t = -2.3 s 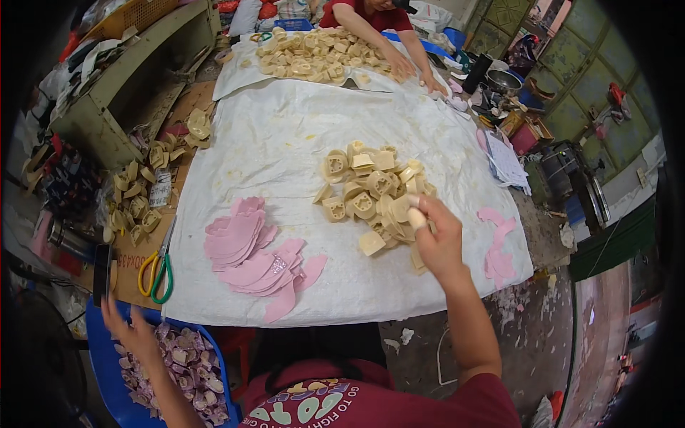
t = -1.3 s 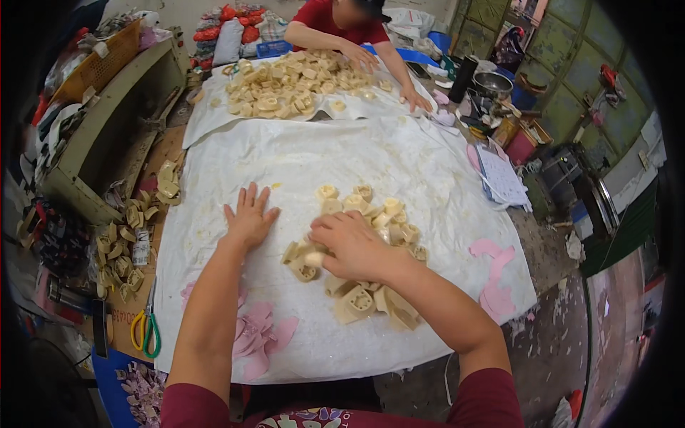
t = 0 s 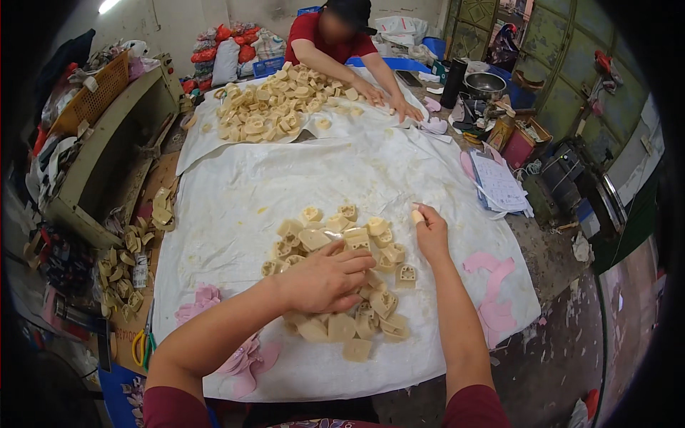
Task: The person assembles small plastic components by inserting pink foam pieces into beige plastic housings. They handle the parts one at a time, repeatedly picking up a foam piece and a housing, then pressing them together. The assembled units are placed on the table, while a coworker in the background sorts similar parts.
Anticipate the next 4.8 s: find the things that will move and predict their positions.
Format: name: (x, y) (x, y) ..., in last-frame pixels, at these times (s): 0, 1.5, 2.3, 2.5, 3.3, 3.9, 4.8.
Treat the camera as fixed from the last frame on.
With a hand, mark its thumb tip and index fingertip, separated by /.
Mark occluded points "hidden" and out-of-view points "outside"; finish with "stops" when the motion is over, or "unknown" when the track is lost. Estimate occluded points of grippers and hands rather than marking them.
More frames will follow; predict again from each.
pile of beige plastic housings: (340, 278) (317, 283) (307, 295) (306, 294) (315, 288) (311, 295) (297, 279)
beige plastic housing: hidden (386, 223) (397, 220) (394, 219) (398, 219) (376, 243) hidden
left hand: (353, 302)/(360, 285) (331, 277)/(327, 232) (301, 291)/(309, 279) (353, 278)/(357, 255) (342, 278)/(336, 276) (297, 259)/(305, 249) (370, 289)/(372, 259)
right hand: (417, 217)/(415, 206) (385, 237)/(390, 206) (389, 228)/(390, 213) (389, 229)/(391, 210) (386, 230)/(389, 216) (370, 248)/(369, 229) (394, 263)/(388, 247)

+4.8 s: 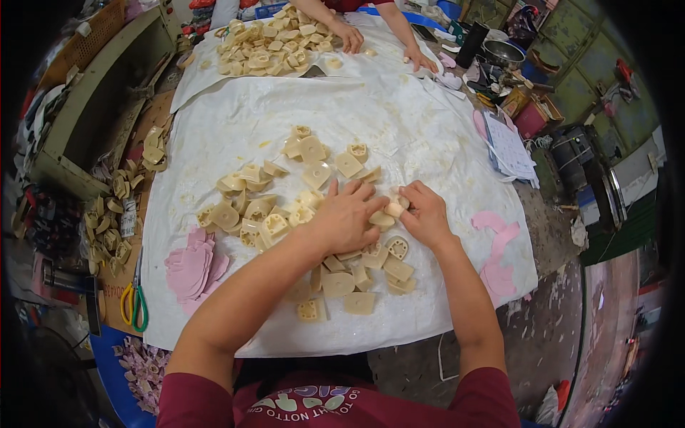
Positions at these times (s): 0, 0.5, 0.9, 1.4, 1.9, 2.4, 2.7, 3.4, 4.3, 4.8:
pile of beige plastic housings: (300, 219) (295, 220) (298, 224) (302, 229) (305, 235) (288, 217) stops
beige plastic housing: (400, 200) (402, 197) (404, 195) (391, 205) (401, 189) (399, 198) (409, 191) (412, 187) (421, 189) (398, 197)
left hand: (379, 234)/(382, 202) (373, 232)/(373, 212) (378, 233)/(368, 223) (355, 247)/(346, 230) (307, 238)/(308, 219) (397, 289)/(408, 261) (392, 266)/(402, 251) (389, 241)/(394, 228) (405, 254)/(402, 237) (302, 242)/(308, 213)
right hand: (403, 209)/(399, 192) (405, 205)/(405, 189) (401, 201)/(404, 190) (395, 205)/(399, 191) (403, 198)/(404, 191) (398, 208)/(401, 187) (402, 199)/(406, 186) (410, 195)/(410, 185) (426, 185)/(420, 191) (396, 204)/(404, 189)

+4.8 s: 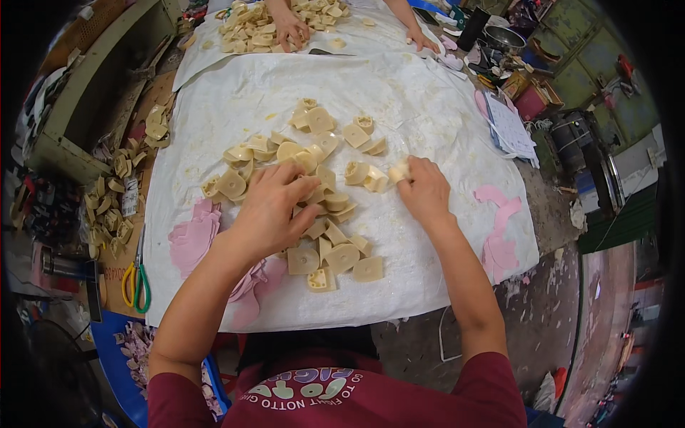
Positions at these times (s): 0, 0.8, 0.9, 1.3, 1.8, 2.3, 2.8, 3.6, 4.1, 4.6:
pile of beige plastic housings: (294, 193) (289, 188) (289, 188) (289, 188) (289, 188) (303, 196) (304, 193) (306, 199) (308, 204) (271, 207)
beige plastic housing: (402, 170) (428, 167) (424, 176) (451, 183) (287, 178) hidden hidden hidden hidden hidden
beige plastic housing: (354, 135) (354, 135) (354, 135) (354, 135) (354, 135) (357, 136) (399, 114) (409, 135) (375, 187) hidden
handful of beige plastic housings: hidden hidden hidden hidden hidden hidden hidden (308, 112) (290, 111) (265, 190)
left hand: (311, 210)/(317, 181) (359, 265)/(356, 235) (360, 265)/(357, 234) (364, 264)/(355, 236) (341, 279)/(349, 271) (319, 199)/(311, 166) (319, 198)/(314, 159) (323, 131)/(304, 92) (314, 99)/(305, 101) (241, 152)/(274, 144)
right hand: (401, 177)/(408, 163) (428, 172)/(431, 163) (424, 180)/(431, 164) (458, 170)/(455, 164) (293, 196)/(287, 156) (356, 153)/(358, 126) (410, 118)/(400, 106) (410, 137)/(406, 126) (373, 193)/(370, 168) (357, 209)/(359, 172)

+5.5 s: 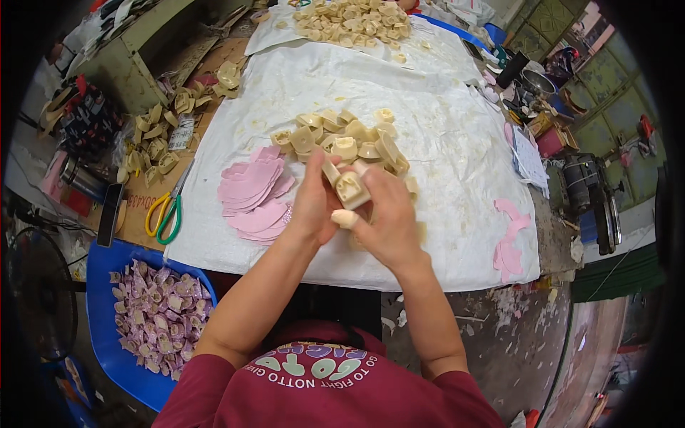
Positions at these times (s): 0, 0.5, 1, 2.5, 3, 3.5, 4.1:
pink glitter strip: hidden hidden hidden hidden (352, 194) (290, 251) (302, 228)
beige plastic housing: hidden hidden hidden (416, 233) (416, 233) (416, 233) (430, 231)
handful of beige plastic housings: (348, 186) (409, 179) (355, 200) hidden hidden hidden hidden
left hand: (314, 149)/(340, 159) (385, 156)/(378, 146) (335, 159)/(368, 188) (274, 226)/(277, 204) (270, 246)/(271, 220) (274, 239)/(295, 235) (275, 218)/(298, 210)
right hand: (352, 205)/(371, 171) (403, 186)/(413, 164) (359, 223)/(387, 178) (363, 239)/(355, 216) (361, 207)/(358, 197) (330, 272)/(322, 257) (426, 236)/(436, 223)

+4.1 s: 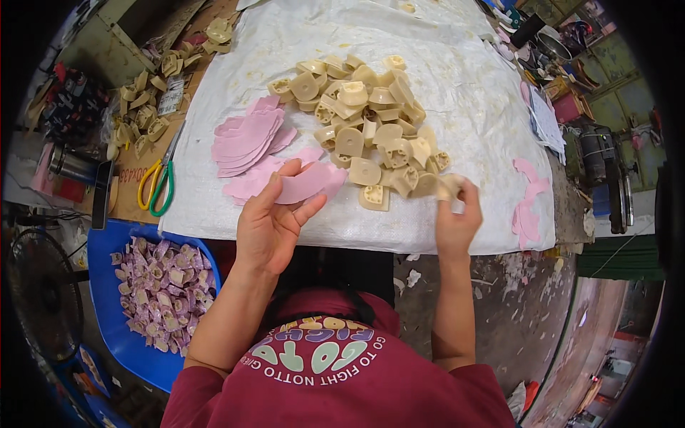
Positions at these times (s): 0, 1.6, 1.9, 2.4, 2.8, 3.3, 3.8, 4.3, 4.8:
pink glitter strip: (305, 184) (281, 184) (314, 174) (312, 193) (313, 197) (303, 193) (318, 194) (337, 200) (299, 196)
beige plastic housing: (447, 186) (320, 208) (321, 189) (328, 200) (322, 202) (319, 187) (298, 211) (309, 226) (304, 194)
left hand: (274, 174)/(300, 164) (281, 178)/(322, 162) (288, 178)/(310, 169) (306, 196)/(317, 175) (316, 202)/(331, 168) (308, 182)/(305, 178) (296, 235)/(288, 220) (304, 243)/(302, 236) (304, 214)/(303, 205)
right hand: (443, 191)/(454, 177) (342, 214)/(348, 194) (350, 207)/(347, 186) (359, 208)/(352, 193) (339, 210)/(336, 195) (320, 200)/(327, 189) (328, 234)/(347, 167) (368, 205)/(343, 187) (322, 214)/(324, 180)

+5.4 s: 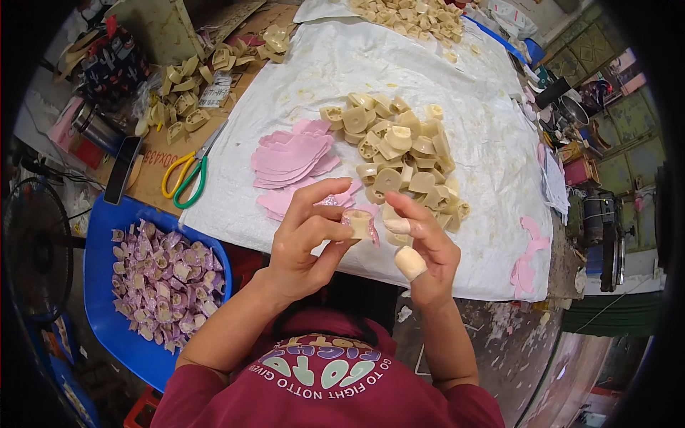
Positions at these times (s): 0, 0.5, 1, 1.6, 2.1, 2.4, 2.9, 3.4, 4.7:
pink glitter strip: (366, 225) (365, 248) (354, 226) (335, 217) (350, 231) (346, 227) (353, 226) (365, 229) (368, 221)
beige plastic housing: (358, 224) (360, 250) (352, 229) (342, 225) (351, 231) (344, 223) (366, 233) (363, 228) (368, 227)
left hand: (354, 238)/(351, 230) (360, 241)/(355, 228) (348, 234)/(348, 219) (321, 199)/(338, 178) (345, 195)/(345, 166) (346, 197)/(345, 167) (356, 241)/(351, 179) (357, 250)/(373, 174) (371, 238)/(353, 214)
right hand: (390, 251)/(391, 232) (383, 251)/(377, 234) (373, 236)/(376, 228) (356, 234)/(350, 192) (361, 220)/(342, 195) (355, 229)/(347, 197) (367, 249)/(361, 202) (394, 211)/(378, 195) (389, 211)/(377, 195)

